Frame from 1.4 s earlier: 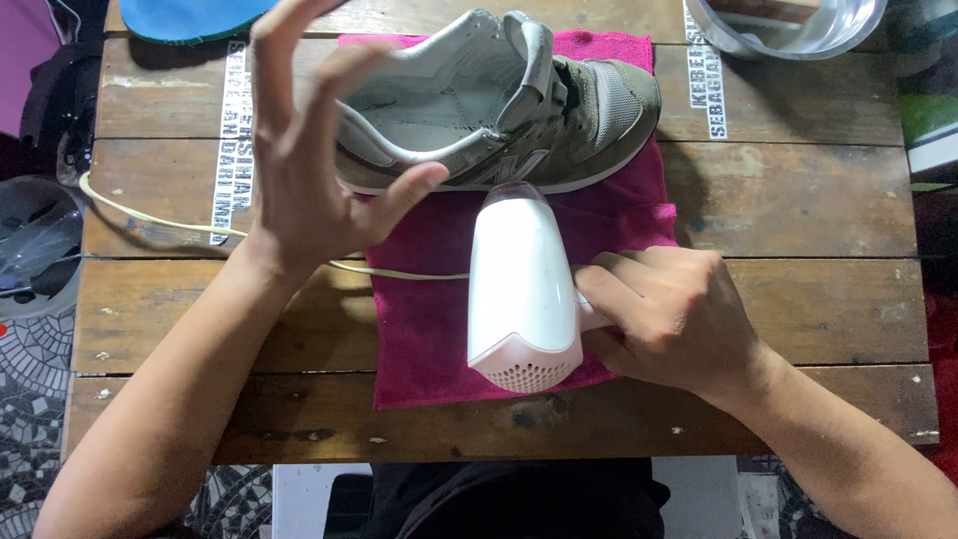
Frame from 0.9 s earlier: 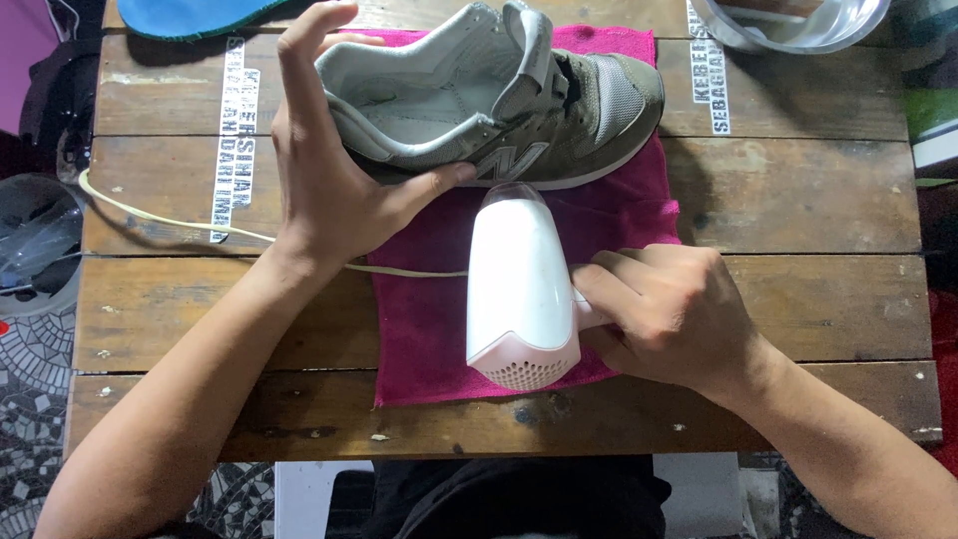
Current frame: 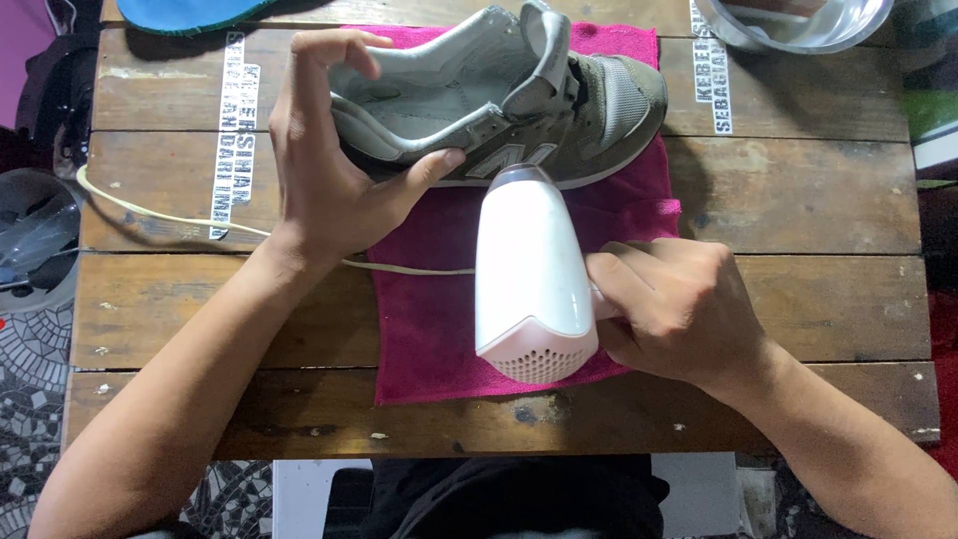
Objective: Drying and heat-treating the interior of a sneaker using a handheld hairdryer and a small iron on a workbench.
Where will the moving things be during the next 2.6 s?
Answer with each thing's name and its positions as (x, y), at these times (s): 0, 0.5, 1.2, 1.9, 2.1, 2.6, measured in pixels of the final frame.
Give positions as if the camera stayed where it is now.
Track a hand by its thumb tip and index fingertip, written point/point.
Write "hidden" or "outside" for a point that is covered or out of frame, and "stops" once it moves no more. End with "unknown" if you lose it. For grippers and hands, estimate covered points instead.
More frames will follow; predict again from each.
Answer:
white hairdryer: (534, 277) (526, 294) (540, 283) (519, 315) (525, 305) (526, 303)
grey sneaker: (495, 102) (525, 119) (527, 121) (523, 124) (522, 124) (529, 118)
left hand: (454, 148)/(362, 74) (460, 169)/(390, 86) (449, 170)/(405, 85) (439, 180)/(412, 83) (433, 178)/(413, 84) (431, 182)/(411, 71)
right hand: (598, 291)/(606, 292) (583, 305)/(596, 300) (591, 310)/(618, 298) (592, 317)/(600, 326) (574, 327)/(607, 311) (594, 318)/(598, 299)

